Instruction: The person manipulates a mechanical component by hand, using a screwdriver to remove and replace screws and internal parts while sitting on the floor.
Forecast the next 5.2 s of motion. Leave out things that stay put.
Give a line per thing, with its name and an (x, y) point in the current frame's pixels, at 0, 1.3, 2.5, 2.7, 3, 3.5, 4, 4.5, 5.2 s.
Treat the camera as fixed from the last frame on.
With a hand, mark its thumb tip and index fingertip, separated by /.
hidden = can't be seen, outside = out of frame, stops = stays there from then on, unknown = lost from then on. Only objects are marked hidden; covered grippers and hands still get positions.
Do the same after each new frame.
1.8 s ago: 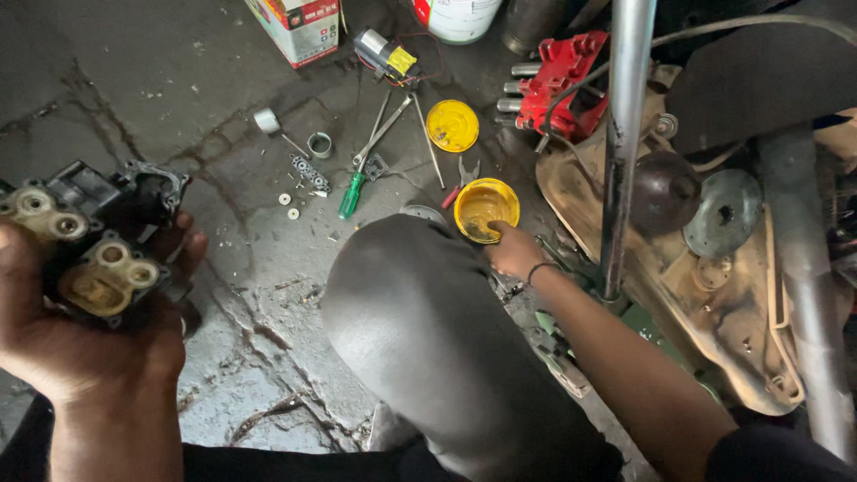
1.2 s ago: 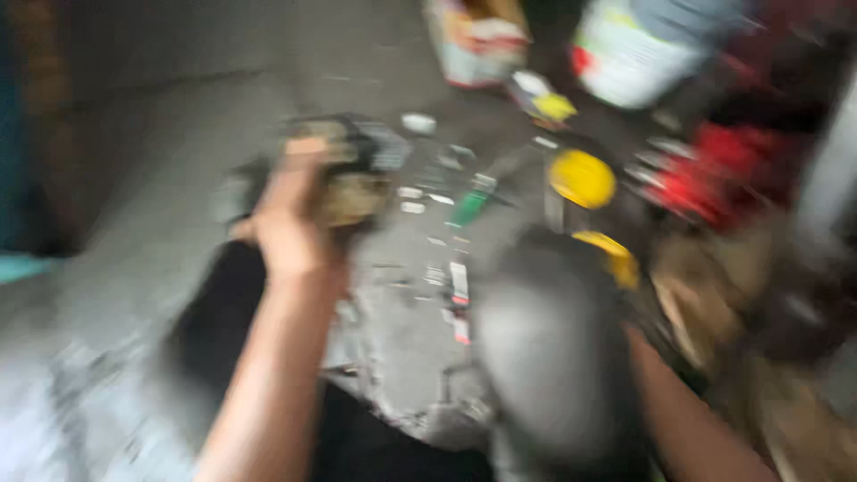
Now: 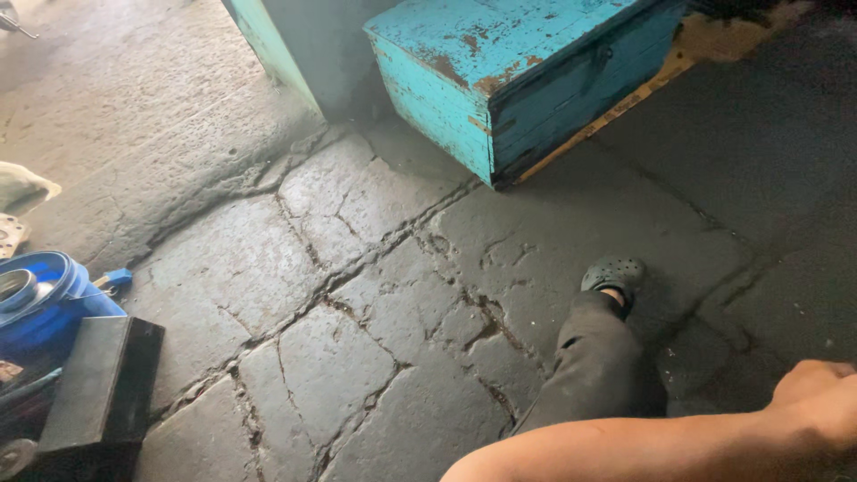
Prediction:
right hand: (712, 380)/(720, 373) outside outside outside outside outside outside outside outside

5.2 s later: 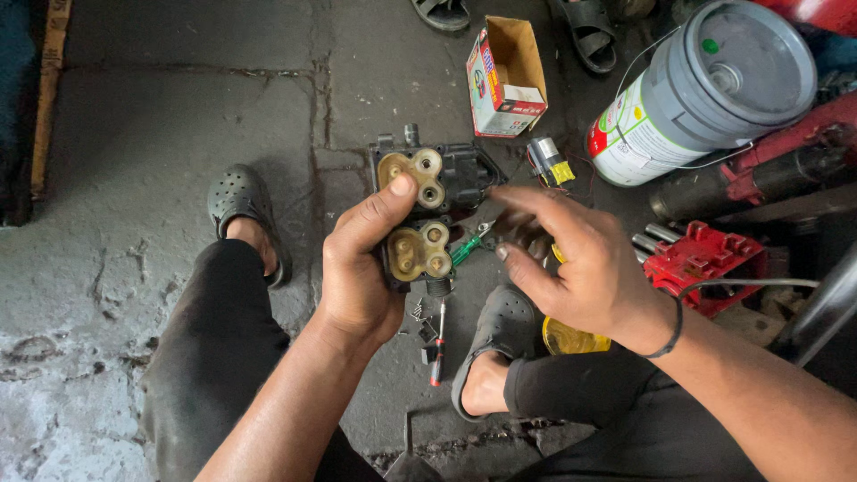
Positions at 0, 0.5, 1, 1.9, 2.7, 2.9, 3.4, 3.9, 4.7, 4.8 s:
black valve housing assembly with brass-colored chambers: (427, 212) (430, 211) (423, 206) (376, 196) (398, 167) (406, 164) (405, 166) (412, 166) (415, 196) (417, 199)
left hand: (397, 182)/(443, 186) (402, 180)/(443, 187) (392, 175)/(438, 175) (332, 164)/(369, 153) (384, 166)/(401, 143) (386, 161)/(408, 134) (377, 152)/(415, 137) (381, 133)/(412, 120) (371, 170)/(425, 151) (374, 173)/(430, 151)
right hand: (507, 253)/(495, 188) (492, 263)/(485, 193) (494, 263)/(476, 201) (749, 100)/(731, 106) (569, 322)/(566, 300) (568, 318)/(566, 295) (575, 312)/(571, 303) (642, 264)/(640, 246) (516, 164)/(515, 115) (516, 160)/(514, 114)

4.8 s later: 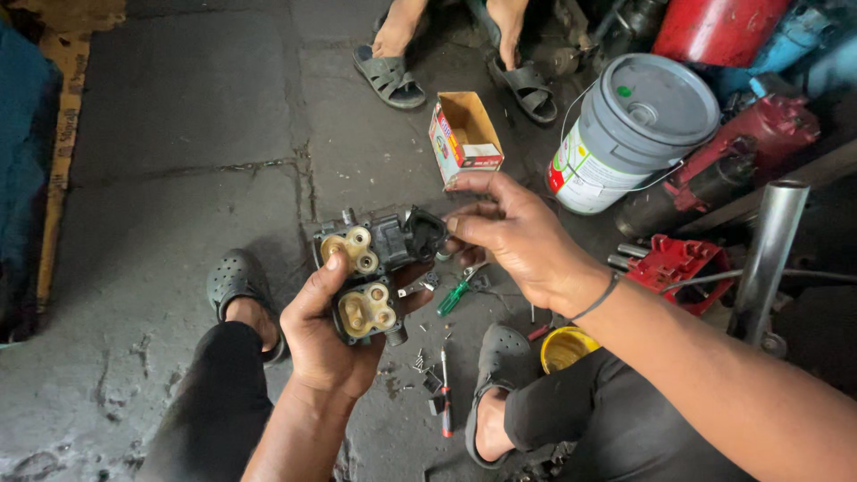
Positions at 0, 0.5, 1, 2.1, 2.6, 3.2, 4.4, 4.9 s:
black valve housing assembly with brass-colored chambers: (374, 273) (383, 281) (381, 283) stops
left hand: (333, 258)/(381, 231) (339, 262)/(396, 242) (338, 262)/(391, 243) (341, 271)/(395, 251) (340, 272)/(395, 250) (341, 269)/(397, 253) (346, 269)/(398, 256) (336, 267)/(396, 249)
right hand: (456, 227)/(451, 189) (456, 232)/(447, 207) (495, 265)/(474, 245) (493, 273)/(481, 273) (488, 277)/(464, 263) (489, 281)/(468, 280) (492, 284)/(464, 275) (491, 281)/(464, 263)

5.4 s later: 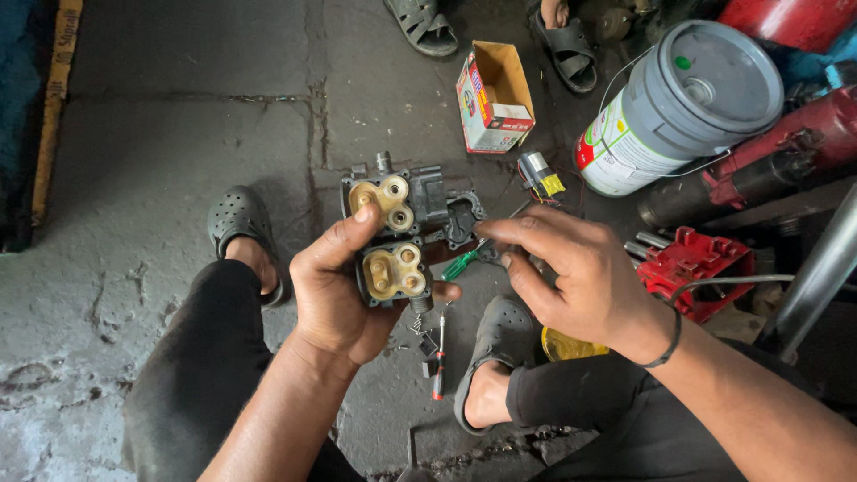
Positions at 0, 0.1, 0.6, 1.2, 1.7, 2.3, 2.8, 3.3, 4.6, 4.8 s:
black valve housing assembly with brass-colored chambers: (404, 234) (402, 235) (400, 227) (398, 229) (396, 224) (396, 225) (390, 219) (384, 216) stops
left hand: (361, 209)/(424, 195) (359, 206)/(421, 195) (356, 201)/(416, 194) (356, 202)/(411, 193) (350, 197)/(406, 195) (357, 200)/(410, 197) (349, 194)/(405, 196) (342, 193)/(394, 191) (334, 187)/(386, 188) (336, 190)/(388, 188)
right hand: (511, 253)/(485, 228) (509, 258)/(482, 228) (502, 268)/(471, 231) (492, 263)/(469, 225) (492, 270)/(461, 235) (487, 264)/(462, 228) (494, 261)/(455, 226) (488, 270)/(452, 235) (477, 285)/(442, 235) (481, 271)/(453, 225)

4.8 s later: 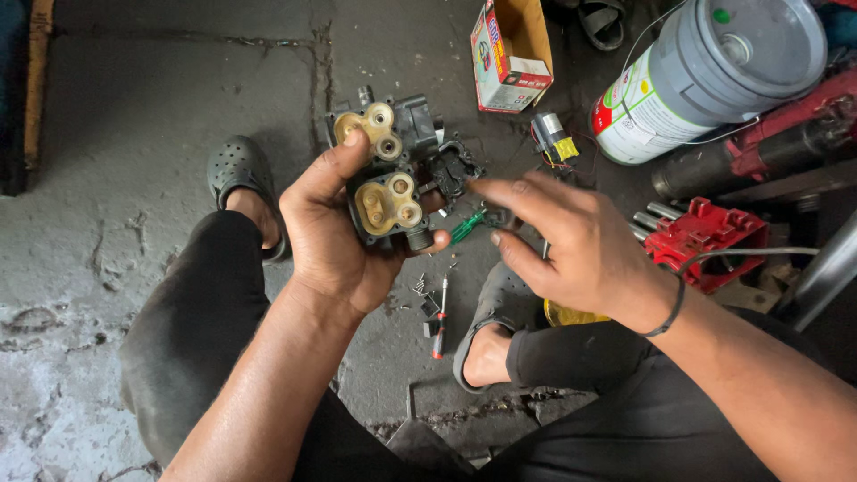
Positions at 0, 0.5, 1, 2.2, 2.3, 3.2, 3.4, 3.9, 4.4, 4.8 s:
right hand: (499, 236)/(474, 184) (516, 233)/(472, 183) (513, 226)/(476, 175) (507, 230)/(480, 177) (524, 214)/(500, 161) (504, 250)/(459, 202) (510, 241)/(475, 195) (521, 250)/(476, 171) (514, 243)/(473, 190) (502, 248)/(467, 185)

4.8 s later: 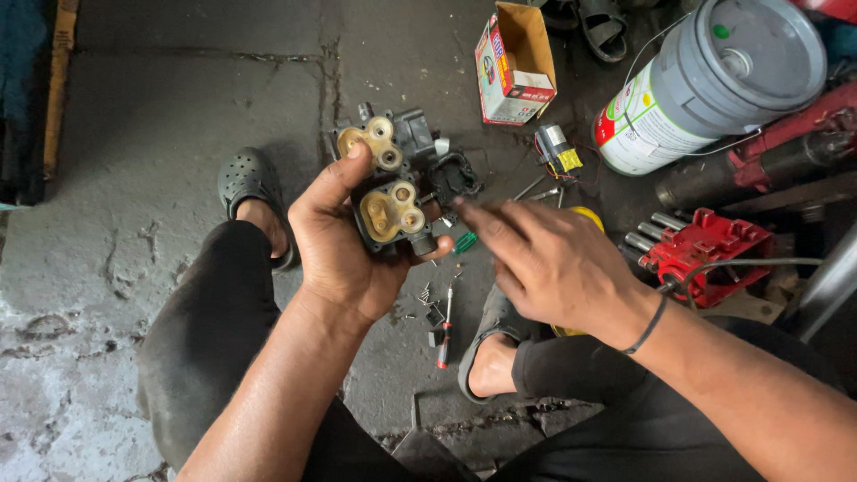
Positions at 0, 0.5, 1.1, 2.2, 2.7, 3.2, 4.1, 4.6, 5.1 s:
left hand: (352, 151)/(406, 152) (359, 155)/(412, 158) (352, 150)/(406, 153) (357, 151)/(409, 155) (355, 153)/(407, 157) (354, 147)/(410, 153) (370, 156)/(423, 159) (363, 152)/(414, 154) (353, 147)/(406, 151)
right hand: (499, 258)/(464, 198) (493, 261)/(474, 185) (507, 254)/(473, 180) (499, 265)/(462, 201) (493, 266)/(443, 212) (500, 241)/(476, 194) (508, 251)/(484, 208) (505, 248)/(475, 185) (499, 254)/(470, 221)

